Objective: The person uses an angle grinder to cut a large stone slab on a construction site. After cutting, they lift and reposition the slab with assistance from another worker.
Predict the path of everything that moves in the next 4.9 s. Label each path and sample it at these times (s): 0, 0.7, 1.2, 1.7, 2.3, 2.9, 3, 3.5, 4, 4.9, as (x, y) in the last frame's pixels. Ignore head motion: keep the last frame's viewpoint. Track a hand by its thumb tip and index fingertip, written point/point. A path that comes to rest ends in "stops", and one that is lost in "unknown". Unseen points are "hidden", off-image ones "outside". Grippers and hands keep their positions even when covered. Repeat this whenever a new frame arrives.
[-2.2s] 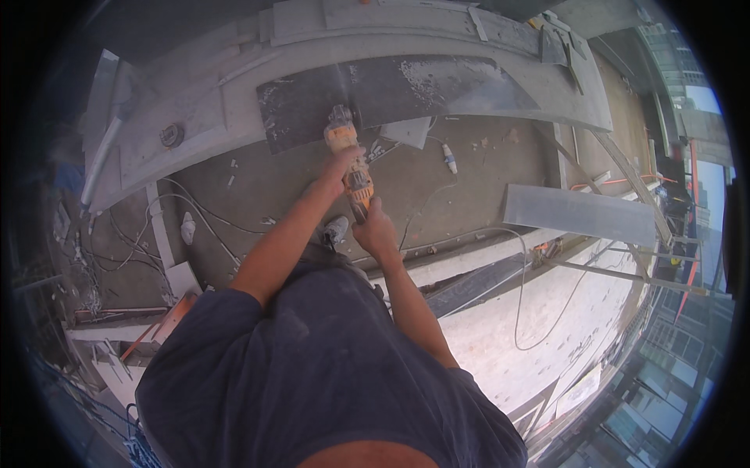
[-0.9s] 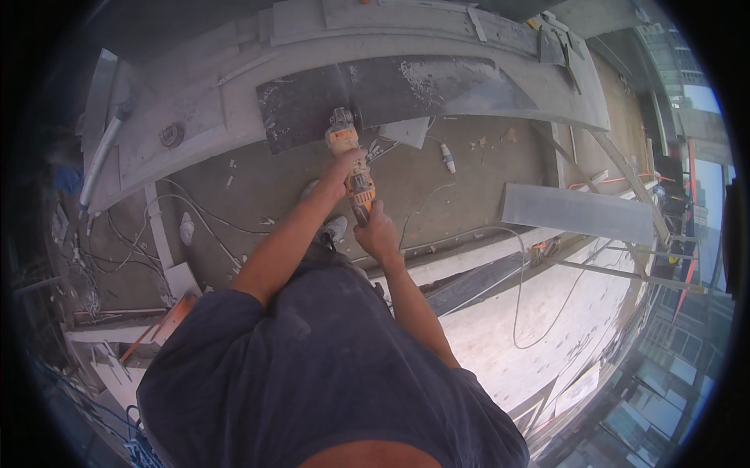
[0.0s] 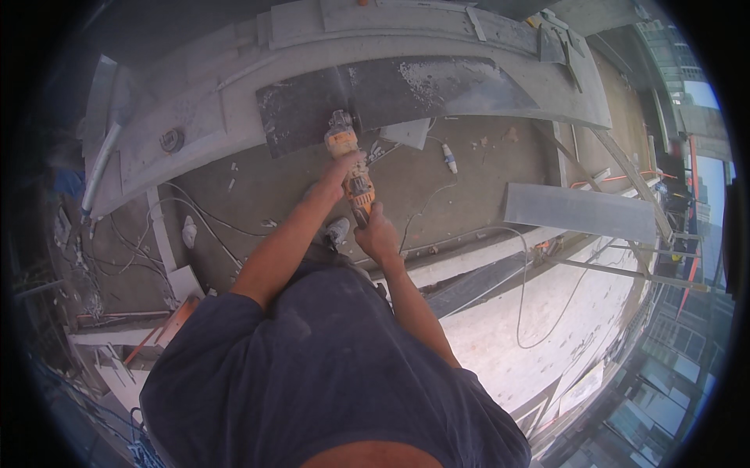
orange angle grinder: (350, 166) (349, 159) (349, 159) (351, 165) (355, 174) (471, 156) (492, 150) (560, 118) (562, 101) (557, 101)
long dark stone slab with angled end: (393, 91) (393, 91) (393, 91) (393, 91) (393, 91) (393, 91) (395, 95) (393, 112) (379, 125) (377, 132)
left hand: (362, 153)/(359, 153) (359, 145)/(355, 144) (359, 146)/(357, 145) (362, 152)/(359, 151) (364, 165)/(365, 158) (356, 134)/(358, 139) (355, 127)/(357, 134) (352, 131)/(350, 134) (359, 139)/(352, 139) (388, 128)/(386, 146)
right hand: (364, 226)/(374, 210) (359, 217)/(371, 203) (361, 219)/(373, 202) (366, 224)/(375, 210) (353, 244)/(355, 243) (440, 200)/(444, 206) (459, 187)/(462, 195) (535, 135)/(539, 139) (541, 106)/(541, 112) (539, 115)/(538, 120)

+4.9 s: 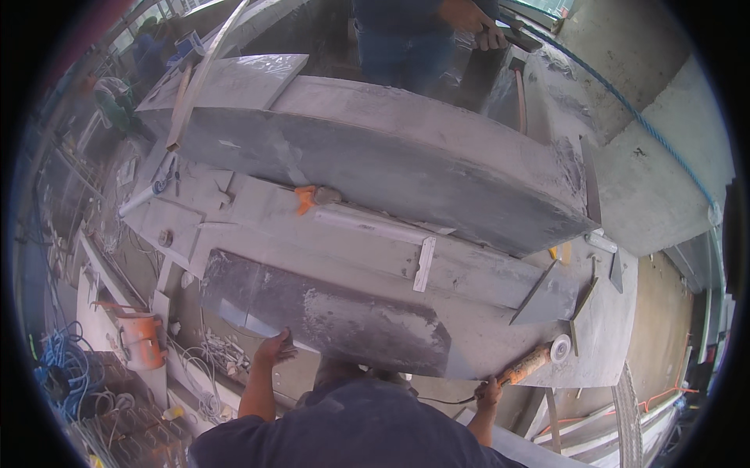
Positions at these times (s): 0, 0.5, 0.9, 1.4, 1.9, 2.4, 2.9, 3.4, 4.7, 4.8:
orange angle grinder: (530, 364) (549, 355) (574, 256) (548, 165) (499, 127) (372, 84) (324, 75) (332, 75) (468, 115) (498, 131)
left hand: (289, 332)/(292, 342) (448, 349)/(447, 330) (586, 290)/(586, 274) (565, 151)/(575, 156) (505, 103)/(530, 113) (364, 60)/(409, 62) (320, 53)/(364, 50) (330, 52)/(370, 57) (476, 83)/(507, 108) (509, 101)/(535, 128)
right hand: (492, 375)/(490, 380) (492, 376)/(487, 381) (555, 329)/(584, 308) (607, 233)/(608, 202) (584, 176)/(571, 142) (455, 92)/(436, 68) (389, 67)/(378, 53) (389, 82)/(383, 62) (547, 155)/(539, 134) (574, 179)/(566, 156)

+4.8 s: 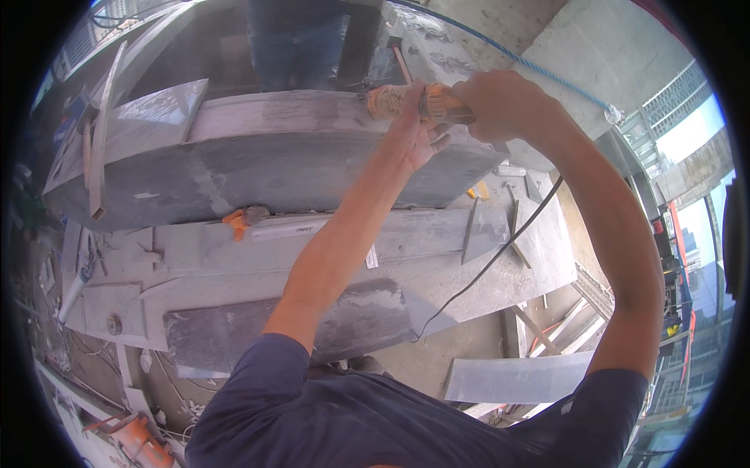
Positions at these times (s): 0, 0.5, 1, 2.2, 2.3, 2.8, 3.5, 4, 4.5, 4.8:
orange angle grinder: (412, 103) (450, 115) (459, 113) (513, 118) (510, 120) (538, 156) (491, 132) (546, 210) (515, 310) (535, 292)
left hand: (417, 77)/(438, 93) (457, 92)/(471, 107) (471, 93)/(484, 110) (521, 102)/(531, 119) (520, 103)/(532, 120) (552, 139)/(564, 160) (508, 116)/(517, 132) (555, 216)/(549, 221) (436, 315)/(432, 311) (352, 309)/(347, 311)
right hand: (487, 122)/(475, 107) (515, 137)/(506, 124) (532, 143)/(520, 128) (566, 148)/(558, 139) (565, 150)/(558, 140) (592, 192)/(585, 179) (561, 170)/(552, 154) (544, 281)/(543, 273) (487, 347)/(490, 349) (508, 312)/(509, 314)

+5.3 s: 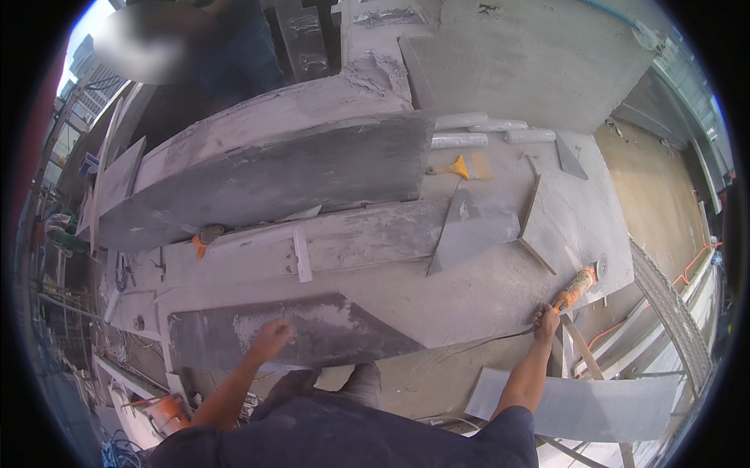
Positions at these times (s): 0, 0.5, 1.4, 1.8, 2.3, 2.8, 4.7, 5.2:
orange angle grinder: (575, 289) (575, 293) (547, 301) stops
long dark stone slab with angled end: (293, 333) (293, 333) (294, 337) (304, 335) (292, 335) (256, 306) (267, 133) (289, 139)
left hand: (291, 328)/(293, 330) (295, 326)/(298, 327) (202, 362)/(200, 370) (225, 356)/(237, 351) (176, 347)/(186, 344) (119, 300)/(121, 292) (163, 110)/(167, 110) (178, 111)/(174, 120)
right hand: (545, 303)/(544, 306) (540, 311)/(535, 321) (401, 321)/(411, 314) (400, 318)/(414, 315) (396, 313)/(410, 315) (393, 316)/(395, 318) (373, 55)/(411, 65) (345, 64)/(383, 76)

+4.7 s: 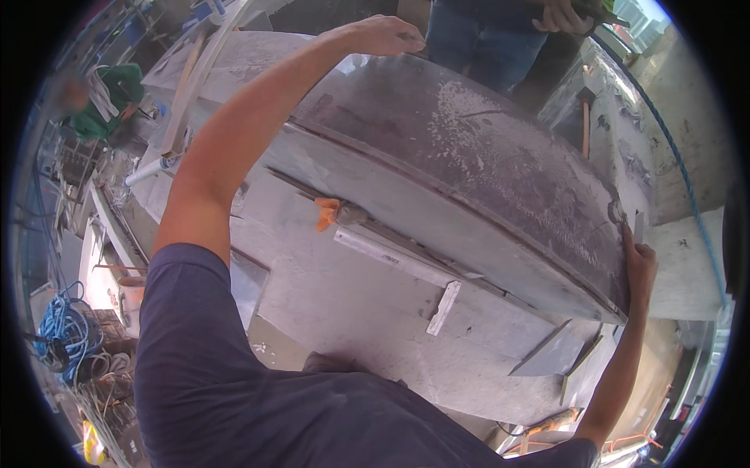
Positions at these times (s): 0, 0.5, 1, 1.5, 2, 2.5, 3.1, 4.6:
long dark stone slab with angled end: (475, 152) (509, 179) (498, 173) (546, 199) (498, 169) (466, 144) (471, 150) (465, 140)
small dark marking tool: hidden hidden (677, 269) hidden hidden hidden hidden (650, 300)
left hand: (422, 42)/(413, 39) (422, 52)/(400, 51) (409, 46)/(387, 45) (462, 67)/(443, 63) (469, 74)/(456, 70) (388, 42)/(382, 46) (395, 45)/(386, 51) (383, 42)/(381, 41)
right hand: (628, 229)/(633, 255) (618, 228)/(620, 254) (670, 260)/(668, 267) (624, 313)/(625, 303) (625, 311)/(627, 307) (631, 310)/(631, 307) (633, 313)/(630, 313) (644, 291)/(648, 300)

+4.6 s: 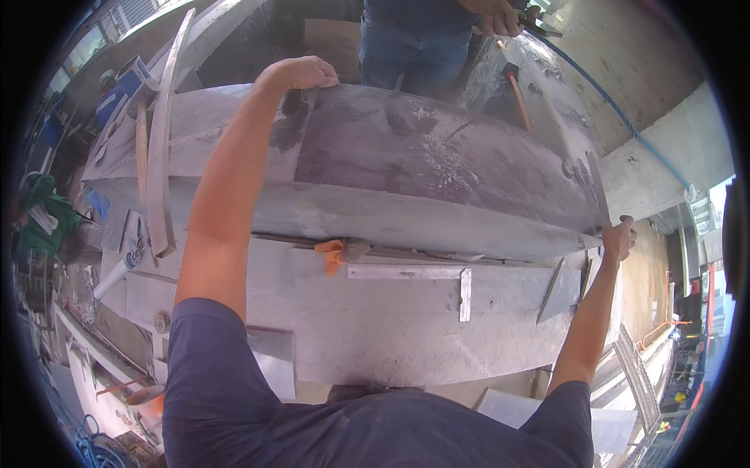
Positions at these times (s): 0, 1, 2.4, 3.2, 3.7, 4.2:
long dark stone slab with angled end: (445, 154) (436, 159) (499, 166) (478, 158) (458, 160) (459, 161)
small dark marking tool: (626, 220) hidden hidden (609, 247) (603, 241) (597, 235)
left hand: (345, 81)/(337, 80) (334, 84)/(337, 87) (468, 99)/(445, 97) (456, 95)/(433, 96) stops
right hand: (619, 216)/(625, 221) (393, 44)/(424, 71) (564, 184)/(553, 189) (610, 239)/(611, 246) (605, 240)/(601, 240) (597, 232)/(595, 233)

